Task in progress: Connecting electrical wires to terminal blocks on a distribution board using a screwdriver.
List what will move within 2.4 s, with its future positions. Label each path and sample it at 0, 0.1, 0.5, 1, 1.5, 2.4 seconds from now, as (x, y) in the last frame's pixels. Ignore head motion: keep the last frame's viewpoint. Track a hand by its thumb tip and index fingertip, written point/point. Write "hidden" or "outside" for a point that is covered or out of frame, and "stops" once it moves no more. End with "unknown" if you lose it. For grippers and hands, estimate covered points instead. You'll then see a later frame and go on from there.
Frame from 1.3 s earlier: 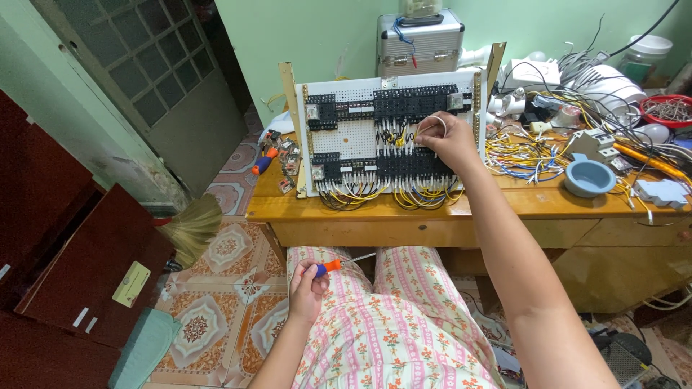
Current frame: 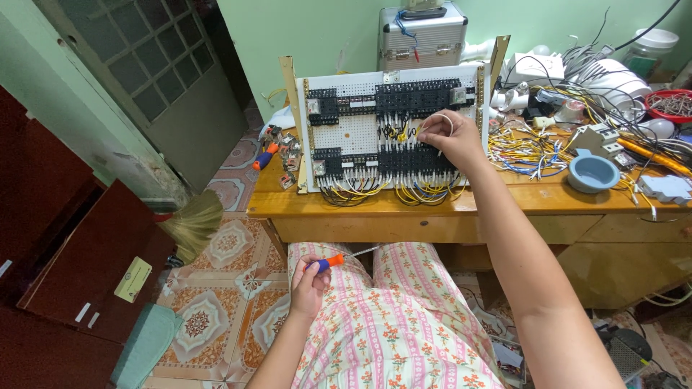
blue and orange screwdriver: (336, 260) (337, 261) (338, 262) (362, 189) (406, 163) (413, 155)
left hand: (314, 266)/(316, 258) (317, 265)/(319, 258) (318, 263)/(319, 258) (351, 200)/(348, 192) (408, 171)/(406, 162) (416, 160)/(414, 150)

